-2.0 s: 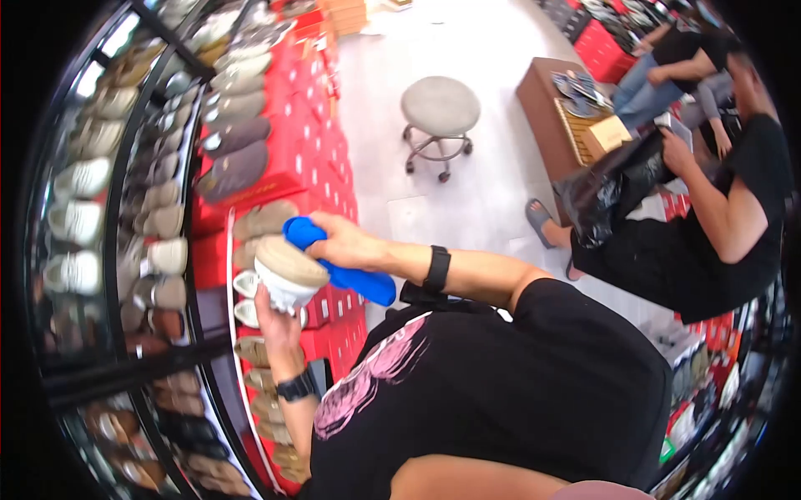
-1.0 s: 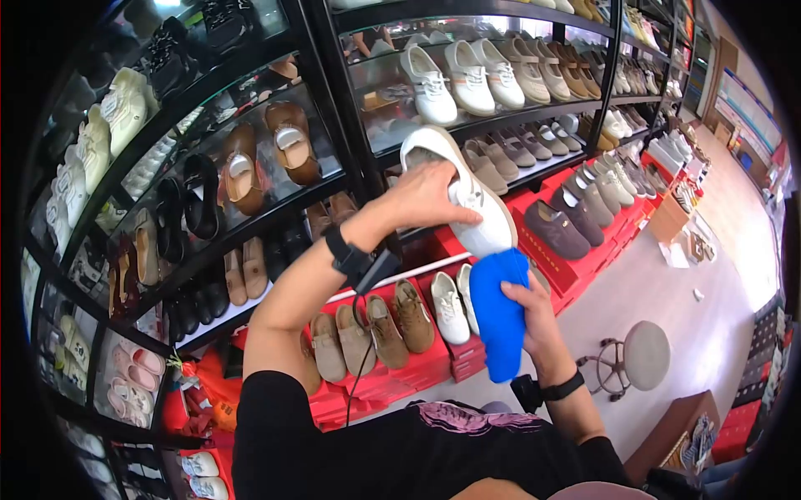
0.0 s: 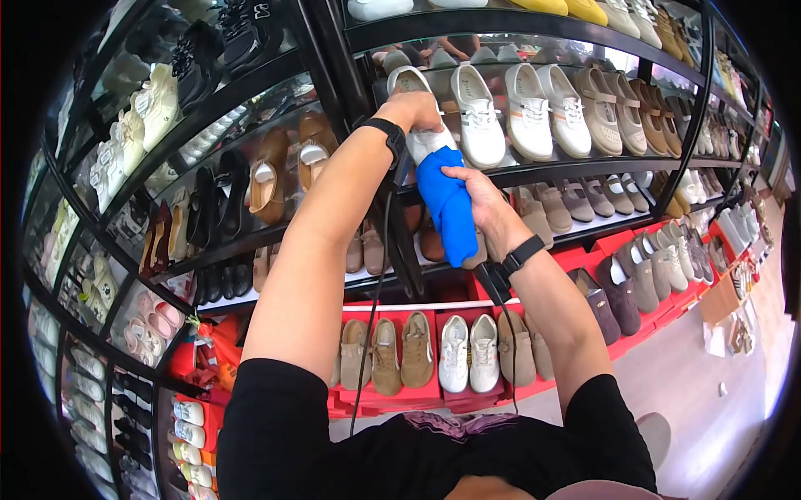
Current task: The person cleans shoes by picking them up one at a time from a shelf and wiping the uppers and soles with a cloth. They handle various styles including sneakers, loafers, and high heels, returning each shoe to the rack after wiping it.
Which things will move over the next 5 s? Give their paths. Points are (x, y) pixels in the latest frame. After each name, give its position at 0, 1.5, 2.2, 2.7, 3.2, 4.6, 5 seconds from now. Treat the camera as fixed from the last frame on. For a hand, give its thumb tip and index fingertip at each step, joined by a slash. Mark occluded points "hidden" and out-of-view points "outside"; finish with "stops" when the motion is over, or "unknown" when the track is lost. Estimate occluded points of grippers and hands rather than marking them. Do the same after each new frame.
blue cloth: (447, 204) (456, 425) (464, 469) (452, 494) (369, 443) (327, 196) (314, 216)
brown leather loafer: (315, 150) (315, 150) (315, 150) (315, 150) (315, 150) (315, 139) (288, 151)
left hand: (438, 131)/(426, 113) (433, 410)/(446, 389) (460, 468)/(483, 434) (446, 492)/(469, 451) (370, 441)/(378, 399) (280, 136)/(300, 140) (249, 161)/(279, 163)
right hand: (443, 167)/(431, 172) (452, 409)/(471, 392) (462, 462)/(478, 448) (477, 486)/(465, 465) (372, 430)/(381, 418) (320, 165)/(321, 167) (307, 190)/(310, 186)

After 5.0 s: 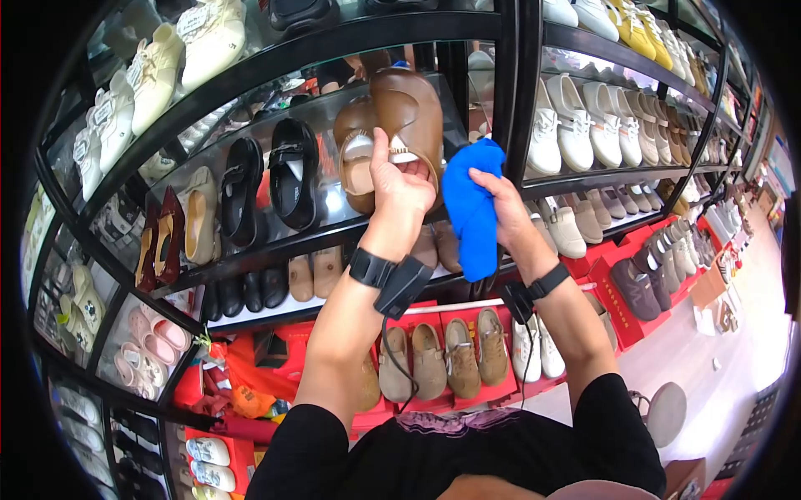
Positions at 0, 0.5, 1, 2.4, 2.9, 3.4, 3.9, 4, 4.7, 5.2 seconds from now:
blue cloth: (473, 204) (487, 351) (488, 379) (465, 378) (466, 355) (433, 410) (430, 416) (440, 419) (459, 429) (486, 412)
brown leather loafer: (408, 125) (478, 293) (444, 412) (492, 338) (448, 339) (404, 303) (408, 314) (402, 312) (448, 388) (442, 328)
left hand: (379, 125)/(404, 136) (436, 299)/(452, 288) (434, 431)/(446, 397) (450, 342)/(461, 346) (421, 337)/(435, 343) (372, 305)/(405, 302) (376, 315)/(416, 311) (371, 317)/(408, 309) (415, 366)/(431, 365) (398, 317)/(428, 314)
right hand: (473, 172)/(462, 168) (488, 291)/(483, 272) (469, 372)/(477, 342) (471, 391)/(474, 358) (470, 367)/(478, 338) (432, 404)/(434, 380) (445, 385)/(432, 382) (455, 393)/(443, 384) (462, 385)/(464, 363) (505, 395)/(504, 357)

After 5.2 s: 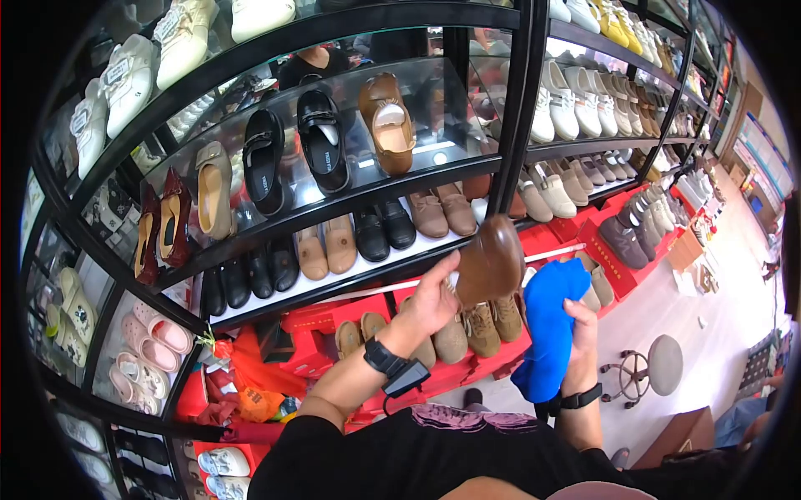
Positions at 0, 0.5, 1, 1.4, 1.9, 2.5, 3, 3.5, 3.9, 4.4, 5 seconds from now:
blue cloth: (548, 325) (497, 227) (487, 167) (494, 175) (486, 214) (435, 176) (455, 208) (502, 302) (523, 311) (550, 341) (595, 372)
brown leather loafer: (488, 264) (459, 107) (437, 93) (441, 90) (448, 108) stops
brown leather loafer: (388, 121) (388, 121) (388, 121) (388, 121) (388, 121) (381, 111) (366, 127) (434, 243) (488, 372) (533, 397) (528, 378)
left hand: (454, 254)/(475, 251) (435, 112)/(455, 119) (423, 81)/(433, 84) (442, 81)/(446, 98) (366, 113)/(375, 130) (372, 96)/(379, 107) (348, 144)/(370, 135) (408, 254)/(430, 244) (495, 367)/(507, 346) (546, 386)/(553, 370) (549, 376)/(551, 358)
right hand: (563, 301)/(552, 273) (510, 190)/(488, 185) (496, 133)/(480, 131) (503, 141)/(484, 139) (491, 181)/(470, 183) (433, 144)/(421, 144) (457, 184)/(441, 175) (502, 282)/(496, 273) (513, 304)/(515, 272) (550, 355)/(540, 325) (594, 384)/(593, 355)

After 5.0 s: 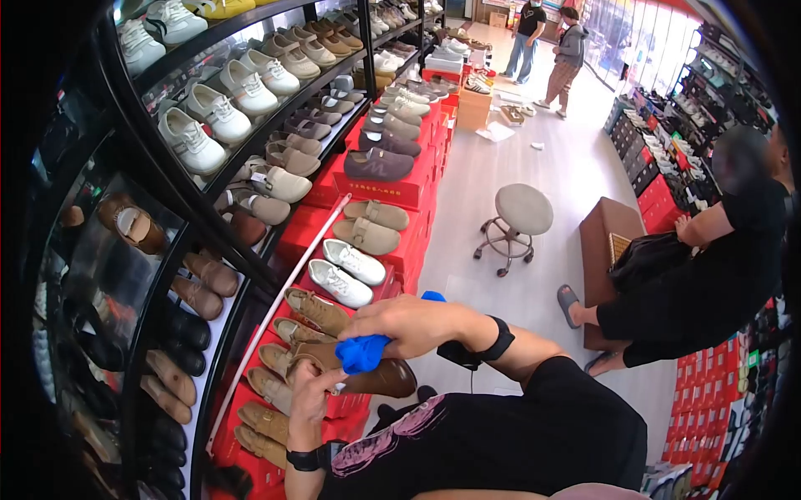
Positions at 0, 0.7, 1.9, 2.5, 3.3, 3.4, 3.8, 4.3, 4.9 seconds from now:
blue cloth: (365, 350) (329, 313) (290, 303) (343, 367) (360, 337) (361, 345) (382, 366) (394, 325) (355, 353)
brown leather loafer: (357, 371) (303, 318) (288, 321) (234, 315) (308, 360) (326, 356) (337, 354) (335, 343) (249, 311)
left hand: (346, 374)/(341, 353) (283, 338)/(291, 331) (261, 330)/(275, 319) (214, 331)/(226, 307) (271, 360)/(289, 334) (288, 363)/(305, 336) (302, 365)/(317, 341) (306, 358)/(313, 343) (232, 349)/(242, 326)
right hand: (379, 357)/(343, 340) (334, 325)/(311, 293) (302, 314)/(278, 286) (327, 345)/(320, 346) (343, 322)/(338, 312) (339, 331)/(335, 318) (338, 339)/(327, 322) (391, 315)/(367, 297) (342, 332)/(327, 331)

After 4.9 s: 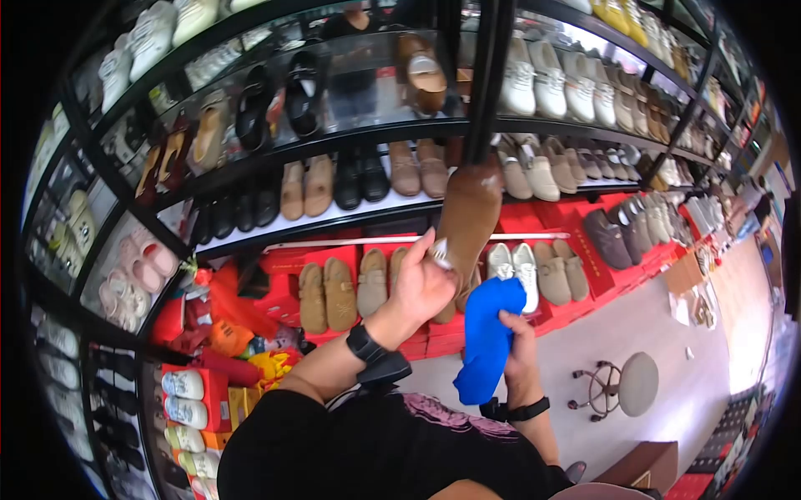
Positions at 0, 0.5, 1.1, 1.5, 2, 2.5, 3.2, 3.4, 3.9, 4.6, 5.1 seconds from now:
blue cloth: (488, 335) (403, 206) (391, 130) (401, 138) (457, 182) (452, 216) (447, 243) (431, 251) (357, 276) (356, 296) (347, 191)
brown leather loafer: (466, 225) (364, 82) (357, 63) (368, 62) (376, 82) stops
left hand: (430, 231)/(453, 228) (332, 99)/(358, 101) (351, 58)/(361, 64) (363, 60)/(368, 65) (359, 64)/(354, 58) (443, 99)/(439, 79) (441, 118)/(439, 96) (413, 186)/(411, 167) (331, 279)/(330, 279) (323, 307)/(325, 304) (250, 138)/(278, 128)
right hand: (502, 314)/(490, 300) (416, 165)/(395, 167) (398, 99)/(386, 99) (408, 106)/(393, 105) (469, 152)/(448, 148) (462, 186)/(445, 183) (455, 213)/(438, 211) (436, 219)/(422, 221) (353, 254)/(346, 264) (338, 277)/(333, 288) (342, 161)/(333, 160)

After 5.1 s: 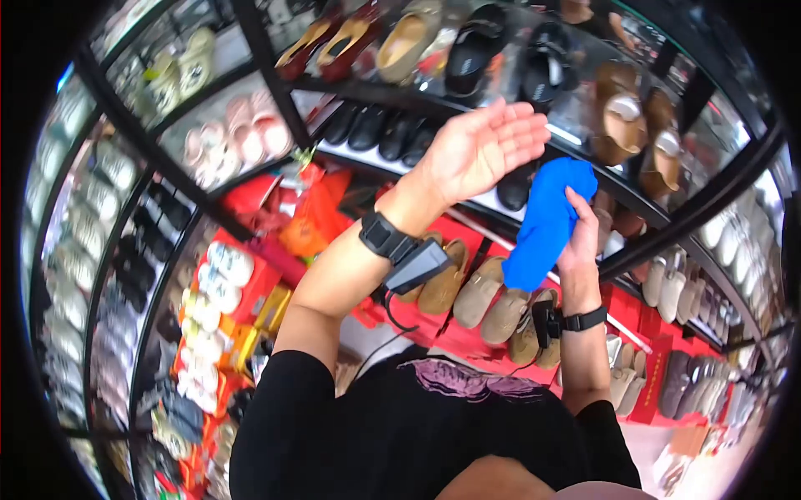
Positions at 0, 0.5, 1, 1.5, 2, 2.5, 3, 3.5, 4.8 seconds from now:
blue cloth: (548, 221) (559, 136) (564, 138) (593, 244) (510, 257) (582, 308) (568, 290) (597, 269) (520, 329)
black leather loafer: (543, 69) (553, 51) (557, 48) (520, 228) (507, 326) (538, 271) (590, 284) (561, 243) (551, 203)
left hand: (495, 98)/(533, 110) (549, 31)/(549, 54) (533, 24)/(554, 32) (516, 275)/(524, 264) (481, 333)/(489, 326) (542, 294)/(538, 289) (548, 240)/(568, 269) (544, 226)/(564, 238) (521, 189)/(542, 184)
right hand: (565, 189)/(552, 177) (578, 105)/(570, 99) (584, 111)/(573, 104) (601, 233)/(606, 219) (524, 273)/(514, 235) (574, 333)/(603, 302) (561, 300)/(585, 277) (592, 274)/(619, 248) (548, 306)/(538, 291)

